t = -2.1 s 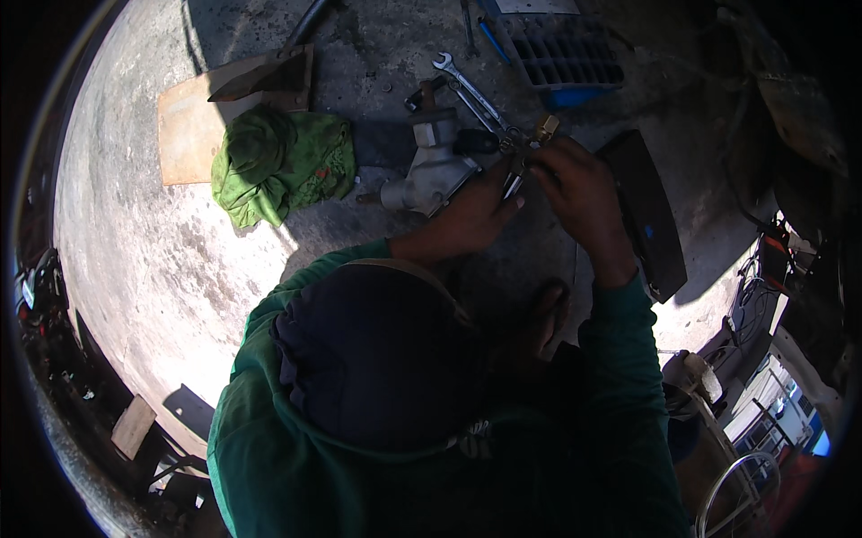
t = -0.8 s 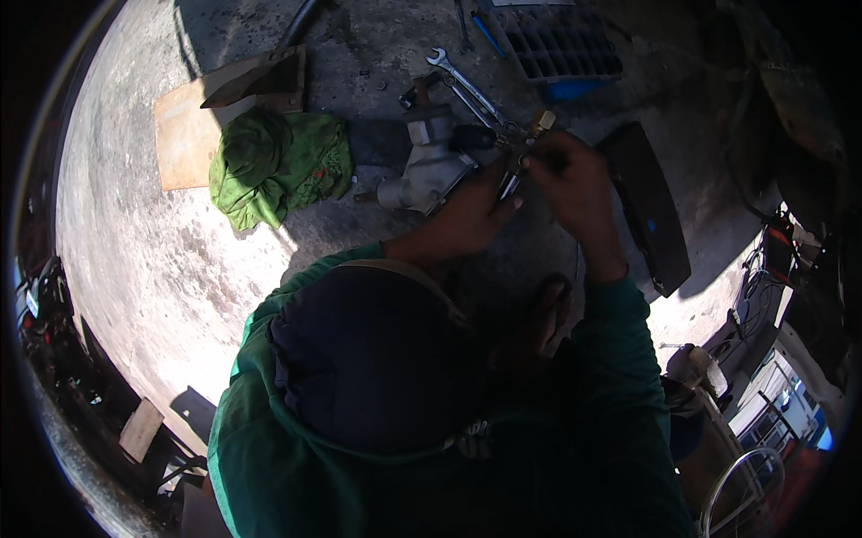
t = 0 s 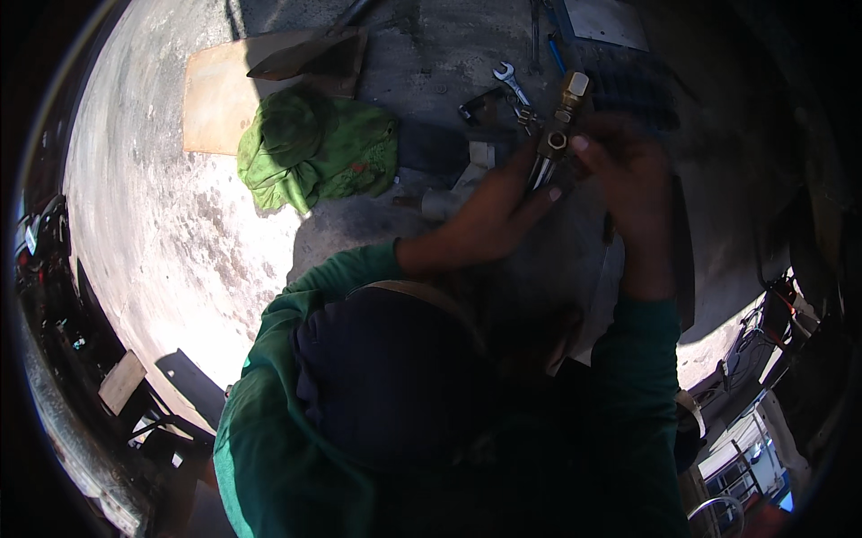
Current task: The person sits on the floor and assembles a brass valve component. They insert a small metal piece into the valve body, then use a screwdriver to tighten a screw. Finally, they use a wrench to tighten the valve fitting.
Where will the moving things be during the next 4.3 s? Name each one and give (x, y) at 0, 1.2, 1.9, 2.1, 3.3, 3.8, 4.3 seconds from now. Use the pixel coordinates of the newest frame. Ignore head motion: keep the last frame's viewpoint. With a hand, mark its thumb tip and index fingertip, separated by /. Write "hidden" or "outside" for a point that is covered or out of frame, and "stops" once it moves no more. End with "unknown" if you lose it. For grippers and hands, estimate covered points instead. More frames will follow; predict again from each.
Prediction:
brass valve torch with steel tubes: (554, 145) (371, 226) (349, 248) (355, 246) (377, 224) (372, 224) (368, 221)
small metal nut: hidden (387, 135) (363, 191) (367, 197) (361, 220) (356, 222) (441, 78)
left hand: (551, 191)/(543, 128) (387, 254)/(362, 217) (365, 274)/(338, 240) (372, 273)/(345, 239) (393, 244)/(368, 212) (390, 245)/(361, 209) (382, 247)/(369, 219)
right hand: (575, 136)/(580, 126) (385, 133)/(378, 119) (366, 194)/(352, 181) (368, 199)/(356, 192) (372, 215)/(357, 210) (365, 217)/(353, 212) (444, 80)/(433, 71)

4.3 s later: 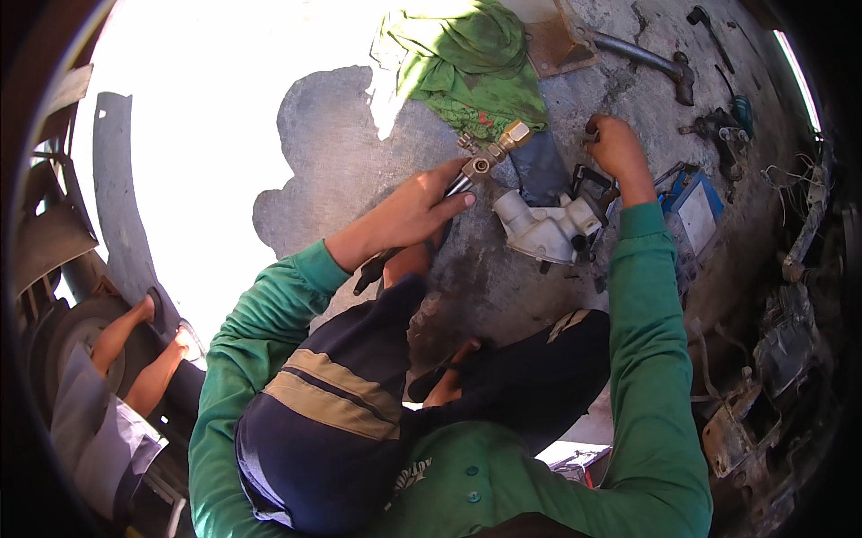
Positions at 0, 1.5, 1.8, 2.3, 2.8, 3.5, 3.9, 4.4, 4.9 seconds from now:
brass valve torch with steel tubes: (474, 171) (519, 183) (526, 182) (523, 183) (522, 188) (529, 186) (525, 190) (524, 191) (516, 191)
small metal nut: (590, 136) (537, 177) (544, 180) (545, 181) (542, 182) (549, 180) (543, 185) (542, 184) (534, 186)
left hand: (470, 201)/(470, 167) (529, 197)/(520, 180) (533, 199)/(523, 180) (534, 185)/(535, 185) (530, 179)/(532, 184) (536, 177)/(539, 183) (533, 180)/(533, 189) (531, 179)/(532, 190) (523, 179)/(522, 193)
right hand: (591, 139)/(590, 126) (547, 189)/(549, 171) (551, 191)/(555, 172) (552, 190)/(555, 173) (547, 193)/(550, 176) (552, 192)/(556, 174) (548, 196)/(550, 180) (543, 193)/(550, 178) (535, 196)/(542, 184)

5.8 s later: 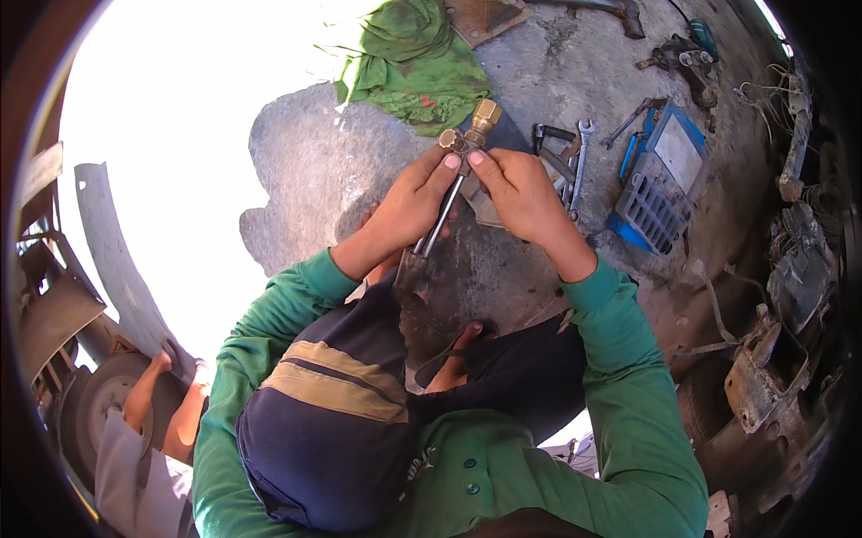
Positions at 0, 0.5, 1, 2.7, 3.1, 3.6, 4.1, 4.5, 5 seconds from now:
brass valve torch with steel tubes: (459, 167) (462, 167) (454, 166) (603, 203) (622, 204) (602, 185) (589, 153) (582, 149) (591, 193)
large silver combination wrench: (580, 167) (580, 167) (586, 147) (659, 270) (614, 290) (644, 297) (650, 309) (649, 307) (660, 307)
left hand: (455, 153)/(468, 159) (458, 155)/(470, 158) (436, 144)/(476, 175) (623, 190)/(608, 203) (647, 193)/(638, 188) (622, 160)/(626, 173) (592, 89)/(649, 160) (574, 75)/(644, 166) (597, 224)/(599, 210)
right hand: (471, 166)/(490, 173) (473, 158)/(489, 180) (580, 155)/(590, 150) (640, 238)/(634, 246) (635, 224)/(607, 226) (659, 245)/(624, 246) (651, 241)/(614, 244) (650, 242)/(614, 242) (643, 244)/(611, 246)

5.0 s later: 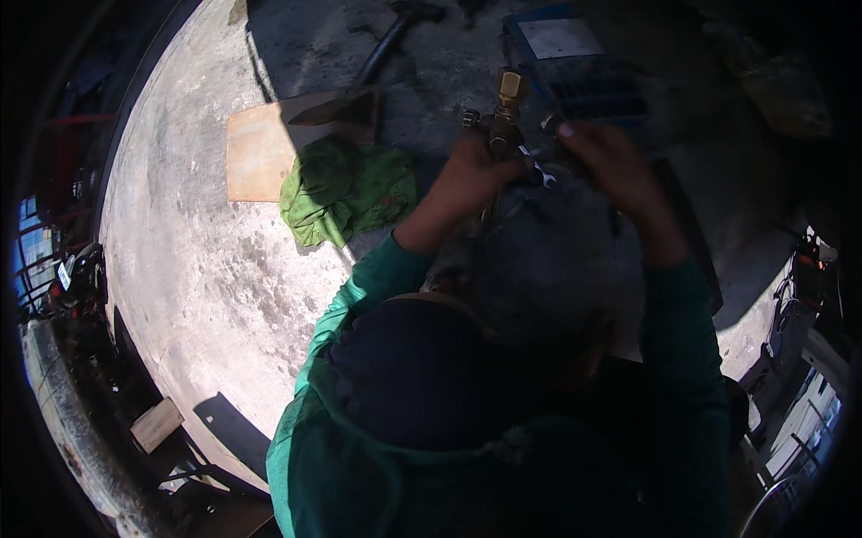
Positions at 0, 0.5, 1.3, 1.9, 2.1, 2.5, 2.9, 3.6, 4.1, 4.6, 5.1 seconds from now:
brass valve torch with steel tubes: (500, 145) (528, 158) (531, 157) (519, 155) (530, 159) (522, 157) (520, 153) (524, 159) (500, 144) (510, 151) (513, 154)
large silver combination wrench: (586, 151) (584, 163) (598, 147) (589, 159) (591, 169) (585, 171) (548, 209) (584, 172) (559, 187) (544, 212) (562, 182)
left hand: (527, 158)/(524, 147) (540, 178)/(533, 156) (525, 156)/(535, 153) (516, 151)/(529, 147) (522, 157)/(537, 158) (517, 153)/(532, 152) (514, 147)/(525, 138) (522, 162)/(528, 173) (496, 133)/(510, 151) (517, 157)/(521, 164) (520, 168)/(522, 168)
right hand: (556, 129)/(557, 159) (542, 172)/(570, 165) (551, 164)/(569, 148) (545, 159)/(560, 160) (547, 158)/(547, 167) (548, 156)/(553, 166) (540, 152)/(525, 182) (537, 176)/(554, 180) (531, 154)/(535, 175) (526, 166)/(518, 190) (527, 174)/(541, 185)

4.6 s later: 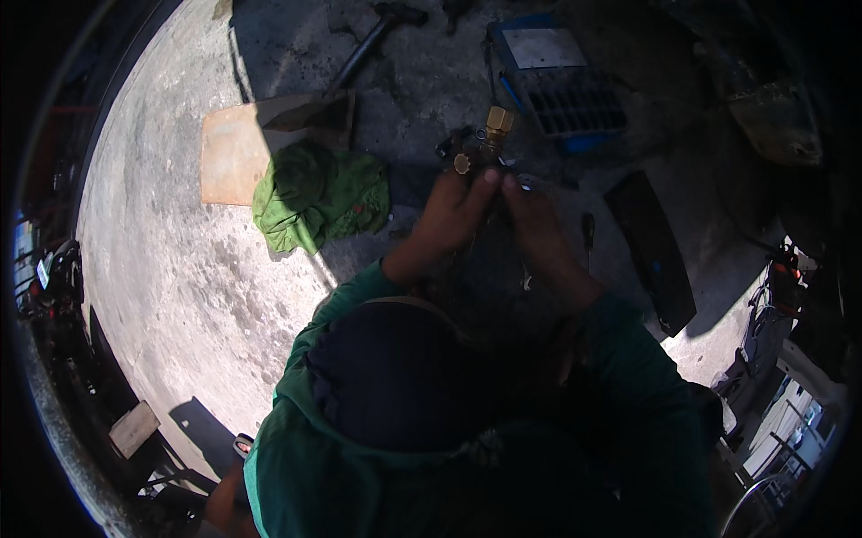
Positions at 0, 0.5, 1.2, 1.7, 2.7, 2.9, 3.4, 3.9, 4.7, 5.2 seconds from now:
brass valve torch with steel tubes: (486, 164) (490, 167) (429, 165) (427, 167) (430, 161) (427, 163) (458, 153) (457, 156) (440, 146) (426, 152)
large silver combination wrench: (519, 226) (538, 197) (498, 198) (489, 197) (483, 197) (471, 212) (474, 219) (474, 222) (461, 218) (508, 175)
left hand: (494, 171)/(497, 177) (496, 182)/(498, 181) (441, 168)/(442, 177) (413, 142)/(444, 160) (417, 134)/(446, 159) (421, 137)/(442, 163) (450, 146)/(481, 158) (443, 154)/(481, 162) (415, 125)/(464, 147) (382, 117)/(442, 143)
right hand: (502, 180)/(493, 202) (502, 189)/(517, 198) (504, 209)/(504, 211) (496, 202)/(503, 217) (487, 215)/(487, 197) (471, 231)/(469, 215) (488, 261)/(463, 227) (478, 284)/(453, 220) (450, 250)/(460, 208) (526, 180)/(499, 139)

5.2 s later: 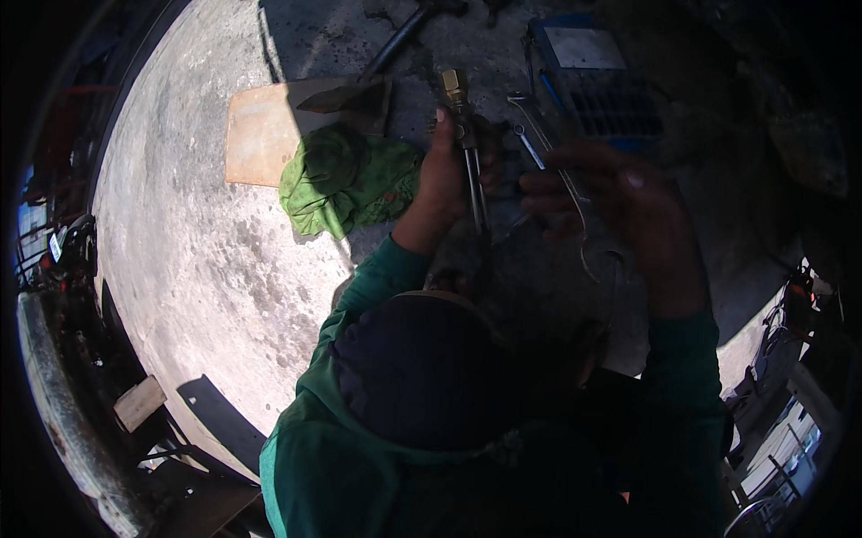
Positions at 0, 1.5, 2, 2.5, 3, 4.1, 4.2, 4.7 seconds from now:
brass valve torch with steel tubes: (469, 145) (481, 153) (474, 154) (470, 161) (478, 164) (401, 142) (404, 144) (395, 138)
large silver combination wrench: (562, 178) (524, 213) (521, 215) (511, 218) (512, 220) (539, 68) (534, 70) (502, 83)
left hand: (426, 106)/(485, 137) (492, 139)/(501, 153) (476, 131)/(493, 159) (472, 138)/(488, 167) (486, 142)/(496, 157) (361, 122)/(417, 132) (368, 120)/(420, 129) (377, 118)/(405, 117)
right hand: (580, 184)/(554, 140) (523, 232)/(515, 240) (527, 230)/(515, 244) (518, 234)/(511, 253) (517, 236)/(509, 254) (512, 73)/(522, 60) (510, 73)/(522, 59) (484, 67)/(496, 63)

